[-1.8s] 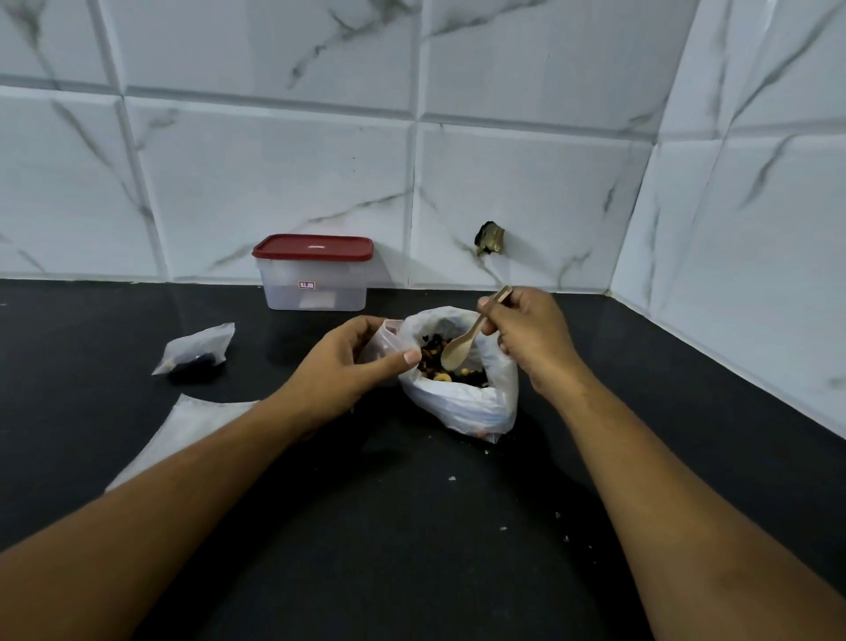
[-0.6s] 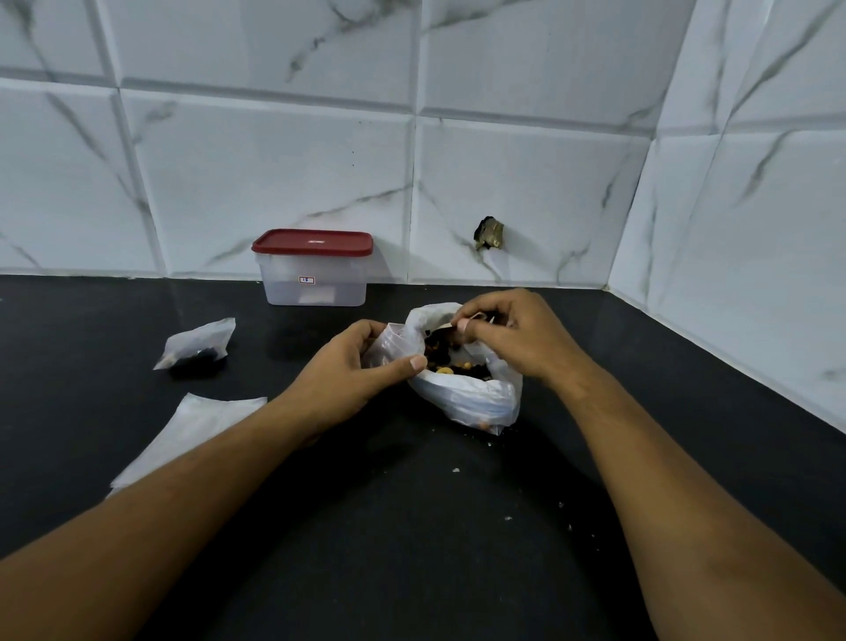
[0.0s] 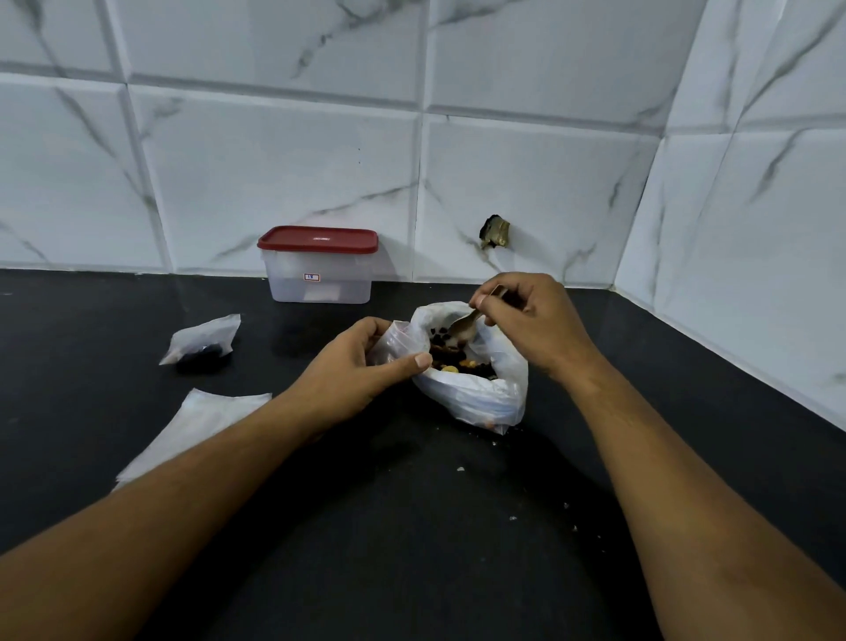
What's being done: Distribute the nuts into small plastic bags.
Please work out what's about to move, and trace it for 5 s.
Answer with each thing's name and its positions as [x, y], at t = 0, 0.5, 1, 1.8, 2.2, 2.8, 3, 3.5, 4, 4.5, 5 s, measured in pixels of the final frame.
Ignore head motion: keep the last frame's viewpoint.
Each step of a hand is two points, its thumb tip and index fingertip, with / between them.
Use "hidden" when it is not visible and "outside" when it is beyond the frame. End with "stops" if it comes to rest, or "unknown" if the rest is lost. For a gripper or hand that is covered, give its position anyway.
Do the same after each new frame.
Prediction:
small wooden spoon: [476, 317] [468, 318] [483, 307] [456, 326] [460, 328] [480, 323] [475, 327] stops
right hand: [481, 299]/[470, 305] [481, 308]/[466, 312] [505, 293]/[488, 297] [476, 315]/[461, 321] [468, 319]/[460, 322] [498, 292]/[480, 309] [496, 301]/[478, 319] [487, 318]/[472, 329] [489, 319]/[475, 332] [492, 308]/[478, 326] [501, 306]/[487, 320]

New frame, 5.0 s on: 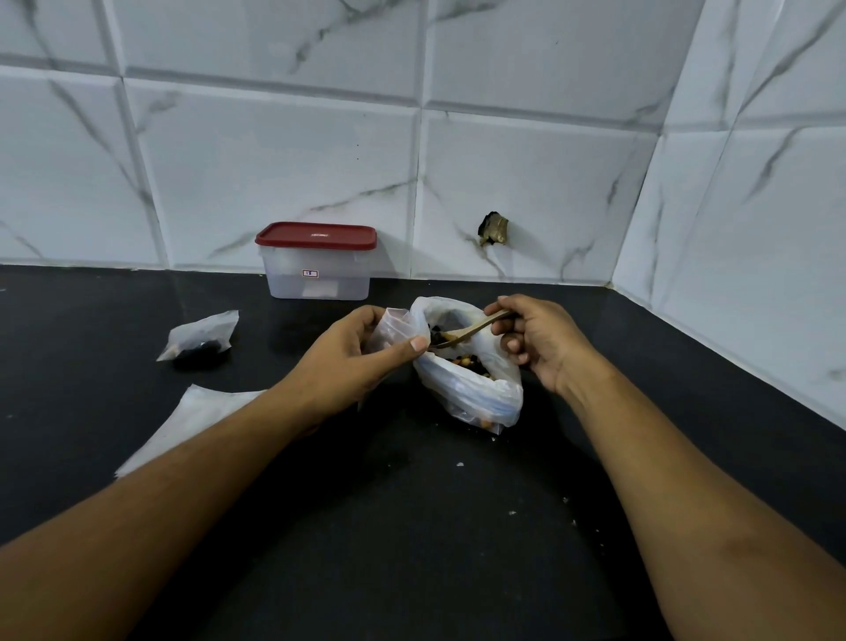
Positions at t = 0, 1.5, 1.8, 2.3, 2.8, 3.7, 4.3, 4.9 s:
small wooden spoon: [473, 329] [417, 317] [418, 306] [426, 293] [480, 298] [465, 325] [456, 316] [472, 326]
left hand: [424, 342]/[412, 318] [430, 368]/[412, 326] [420, 351]/[404, 319] stops
right hand: [499, 303]/[486, 316] [430, 311]/[413, 310] [435, 298]/[416, 295] [451, 267]/[441, 280] [511, 260]/[495, 283] [460, 309]/[457, 313] [474, 302]/[463, 307] [486, 303]/[477, 314]

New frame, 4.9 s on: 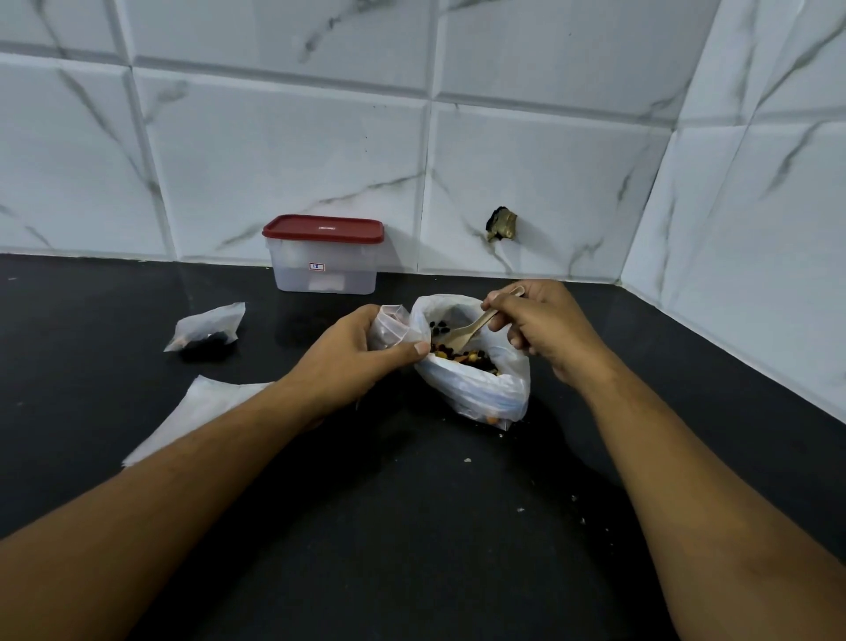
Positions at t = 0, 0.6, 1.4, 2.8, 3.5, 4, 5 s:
small wooden spoon: [480, 321] [463, 328] [474, 328] [424, 297] [487, 306] [486, 315] [483, 329]
right hand: [495, 298]/[485, 309] [483, 304]/[473, 319] [498, 308]/[487, 318] [440, 286]/[435, 286] [494, 274]/[490, 290] [497, 277]/[491, 302] [495, 297]/[489, 317]

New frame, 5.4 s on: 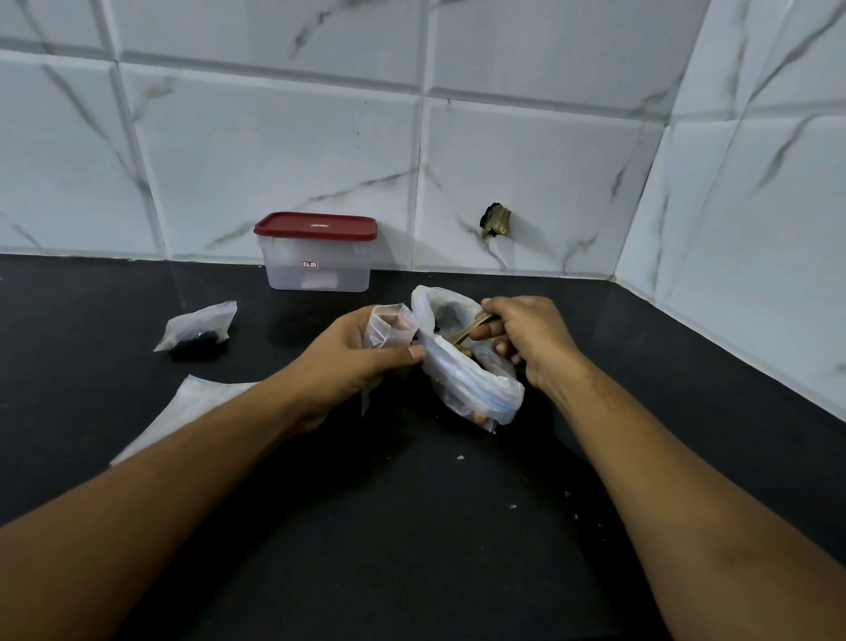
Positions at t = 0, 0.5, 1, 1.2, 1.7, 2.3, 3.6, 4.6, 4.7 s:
small wooden spoon: [468, 329] [466, 330] [470, 324] [471, 319] [458, 290] [403, 306] [410, 293] [460, 299] [463, 318]
small clear zip bag: [389, 330] [384, 329] [381, 325] [375, 323] [377, 327] [381, 329] [376, 324] stops
left hand: [415, 358]/[418, 329] [414, 347]/[414, 323] [410, 345]/[411, 326] [417, 331]/[410, 321] [429, 336]/[402, 322] [432, 338]/[399, 320] [418, 337]/[397, 309] stops
right hand: [486, 305]/[480, 318] [486, 307]/[480, 319] [492, 307]/[485, 318] [499, 302]/[489, 313] [486, 274]/[480, 285] [423, 292]/[418, 297] [437, 294]/[426, 291] [489, 273]/[490, 288] [482, 292]/[484, 308]

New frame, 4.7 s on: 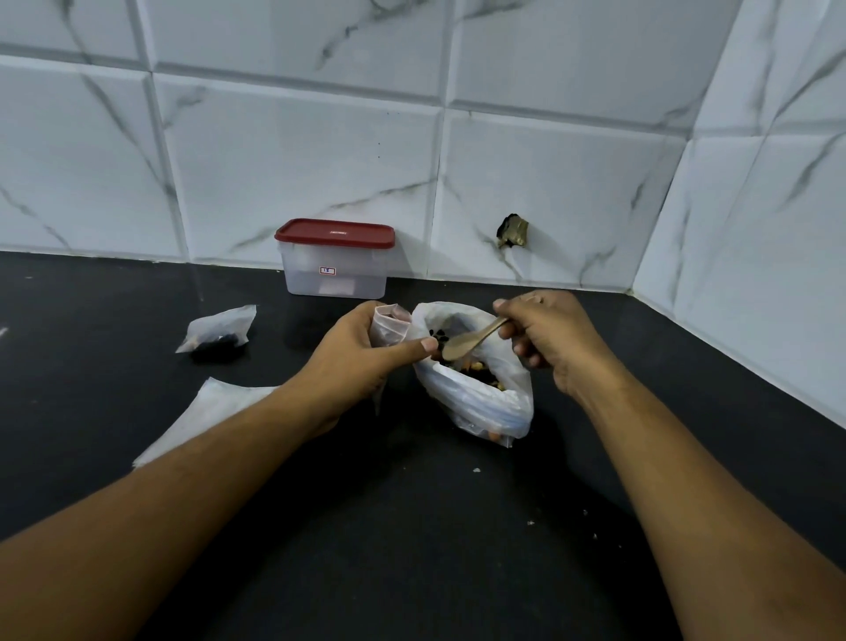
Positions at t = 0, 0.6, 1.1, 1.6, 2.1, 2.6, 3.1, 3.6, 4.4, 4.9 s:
small wooden spoon: [485, 330] [466, 352] stops
small clear zip bag: [390, 332] [379, 320] [381, 315] [403, 303] [391, 293] [445, 294] [443, 293] [421, 310] [412, 322] [412, 322]
left hand: [430, 345]/[412, 320] [430, 311]/[392, 299] [382, 236]/[407, 311] [378, 274]/[383, 279] [367, 267]/[373, 270] [414, 327]/[415, 321] [408, 312]/[417, 298] [390, 282]/[398, 277] [393, 291]/[399, 287] [398, 291]/[404, 283]
right hand: [500, 303]/[502, 319] [480, 286]/[496, 264] [386, 339]/[395, 330] [416, 316]/[420, 316] [420, 323]/[428, 319] [463, 277]/[464, 277] [467, 273]/[467, 273] [440, 281]/[442, 277] [432, 291]/[435, 290] [428, 293]/[430, 287]

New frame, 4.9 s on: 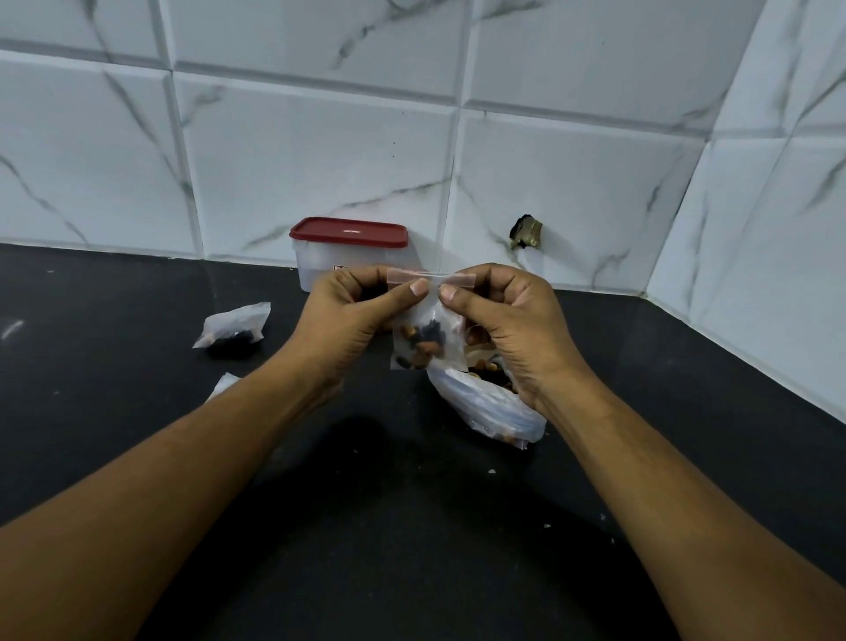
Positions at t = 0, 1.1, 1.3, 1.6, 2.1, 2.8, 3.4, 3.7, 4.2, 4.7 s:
small clear zip bag: [428, 321] [428, 326] [427, 325] [425, 325] [428, 326] [424, 322] [427, 313] [418, 323] [427, 333] [424, 350]
left hand: [415, 290]/[420, 283] [416, 294]/[424, 286] [415, 291]/[424, 287] [414, 288]/[422, 288] [417, 291]/[423, 287] [412, 287]/[419, 285] [411, 282]/[413, 273] [408, 289]/[392, 271] [419, 300]/[423, 292] [428, 314]/[430, 308]
right hand: [444, 293]/[447, 287] [443, 294]/[445, 292] [442, 293]/[444, 289] [440, 293]/[441, 291] [444, 293]/[448, 295] [450, 290]/[456, 289] [454, 284]/[459, 282] [450, 289]/[449, 288] [438, 301]/[439, 299] [439, 314]/[437, 317]

